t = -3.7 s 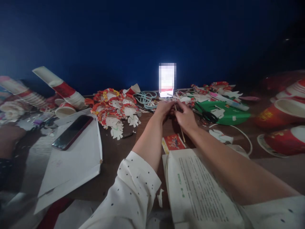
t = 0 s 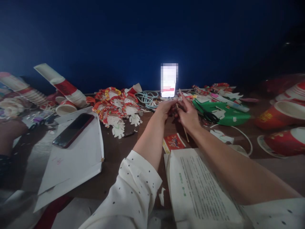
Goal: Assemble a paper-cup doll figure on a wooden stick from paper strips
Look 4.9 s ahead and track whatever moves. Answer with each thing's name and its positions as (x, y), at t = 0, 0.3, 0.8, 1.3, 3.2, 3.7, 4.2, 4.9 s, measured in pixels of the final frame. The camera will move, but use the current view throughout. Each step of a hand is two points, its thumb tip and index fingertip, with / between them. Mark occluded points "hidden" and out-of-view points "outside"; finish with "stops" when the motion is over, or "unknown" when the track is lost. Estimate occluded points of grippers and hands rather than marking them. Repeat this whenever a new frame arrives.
right hand: (176, 109)/(180, 93) (177, 107)/(182, 93) (177, 110)/(177, 98) (174, 110)/(175, 104) (178, 108)/(176, 101) (176, 108)/(176, 101) (175, 108)/(174, 107) (174, 109)/(172, 109)

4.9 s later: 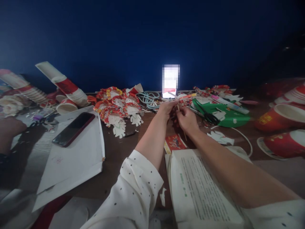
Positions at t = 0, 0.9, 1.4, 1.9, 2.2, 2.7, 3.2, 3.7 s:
thin wooden stick: (182, 123) (182, 123) (182, 124) (182, 124) (182, 124) (193, 127) (193, 117) (193, 113)
left hand: (179, 99)/(179, 101) (174, 101)/(173, 104) (184, 105)/(187, 95) (182, 103)/(184, 96) (181, 104)/(181, 96) (175, 98)/(173, 93) (172, 97)/(174, 98) (175, 96)/(176, 97)
right hand: (175, 110)/(173, 109) (177, 113)/(174, 106) (177, 113)/(175, 110) (177, 114)/(174, 112) (177, 115)/(174, 113) (179, 118)/(176, 116) (188, 112)/(182, 106) (188, 102)/(187, 96)

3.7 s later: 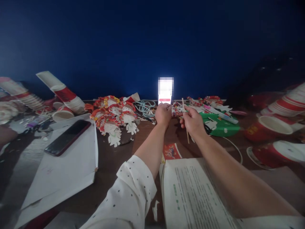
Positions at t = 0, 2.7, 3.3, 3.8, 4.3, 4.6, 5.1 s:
thin wooden stick: (186, 122) (180, 127) (183, 130) stops
left hand: (170, 106)/(171, 107) (174, 107)/(171, 109) (173, 113)/(173, 115) (172, 113)/(172, 111) stops
right hand: (181, 112)/(181, 106) (175, 114)/(173, 105) (174, 118)/(172, 112) (176, 117)/(173, 111) (174, 118)/(172, 112) stops

